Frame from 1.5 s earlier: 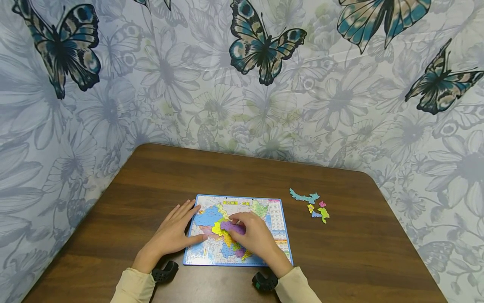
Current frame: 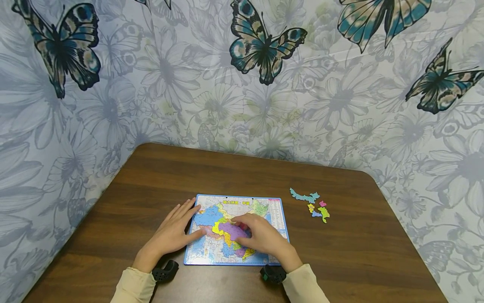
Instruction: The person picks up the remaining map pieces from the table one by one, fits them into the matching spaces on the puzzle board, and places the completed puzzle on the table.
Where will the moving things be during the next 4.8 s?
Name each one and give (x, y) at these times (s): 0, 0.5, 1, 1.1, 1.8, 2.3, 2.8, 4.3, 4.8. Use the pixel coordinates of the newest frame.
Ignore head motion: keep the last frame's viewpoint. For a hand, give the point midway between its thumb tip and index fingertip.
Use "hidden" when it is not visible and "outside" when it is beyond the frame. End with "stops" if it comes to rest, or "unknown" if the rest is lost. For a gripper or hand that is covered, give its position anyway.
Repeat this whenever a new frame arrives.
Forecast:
purple map puzzle piece: (234, 231) (230, 233) (229, 235) (229, 235) (230, 240) (227, 245) (220, 249) (213, 241) (213, 236)
right hand: (232, 233) (230, 234) (228, 237) (228, 237) (227, 235) (225, 239) (222, 243) (221, 248) (219, 244)

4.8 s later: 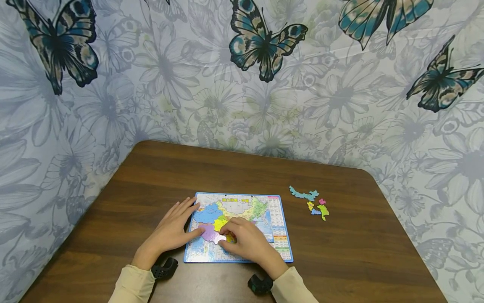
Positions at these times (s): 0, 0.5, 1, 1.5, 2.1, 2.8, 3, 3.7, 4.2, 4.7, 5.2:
right hand: (218, 242) (217, 240) (216, 239) (216, 239) (215, 240) (218, 242) (219, 239) (237, 219) (251, 209) (269, 198) (289, 193)

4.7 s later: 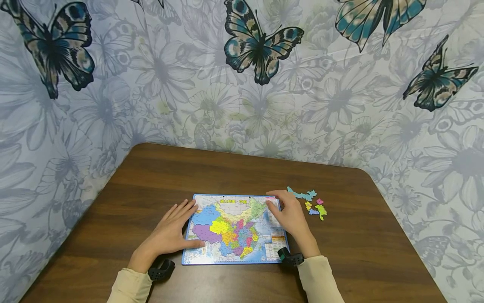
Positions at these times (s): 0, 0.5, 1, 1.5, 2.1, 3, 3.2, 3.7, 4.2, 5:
long teal map puzzle piece: (302, 195) (302, 195) (302, 195) (301, 196) (299, 200) (298, 200) (298, 199) (297, 197) (293, 195) (281, 194)
right hand: (267, 200) (287, 194) (300, 194) (304, 196) (301, 199) (298, 202) (299, 201) (298, 199) (293, 198) (283, 196)

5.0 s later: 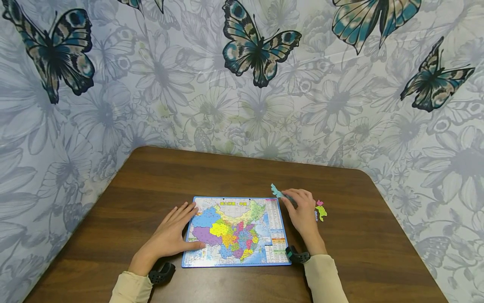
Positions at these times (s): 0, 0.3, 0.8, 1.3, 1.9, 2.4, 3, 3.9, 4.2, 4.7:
long teal map puzzle piece: (281, 195) (276, 194) (268, 196) (260, 199) (250, 204) (241, 210) (235, 215) (231, 220) stops
right hand: (282, 197) (278, 198) (270, 199) (264, 202) (253, 208) (244, 213) (238, 218) (234, 222) stops

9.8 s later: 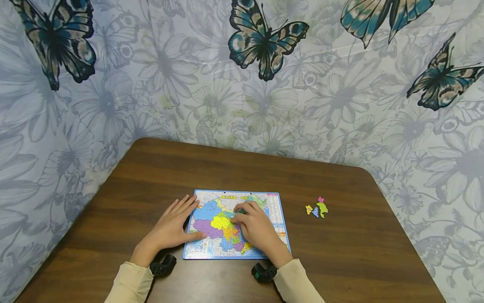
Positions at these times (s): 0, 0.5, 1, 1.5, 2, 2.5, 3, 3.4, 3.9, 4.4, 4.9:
right hand: (234, 222) (236, 217) (235, 217) (235, 217) (239, 218) (239, 219) (243, 216) (250, 212) (262, 205) (277, 202) (288, 200)

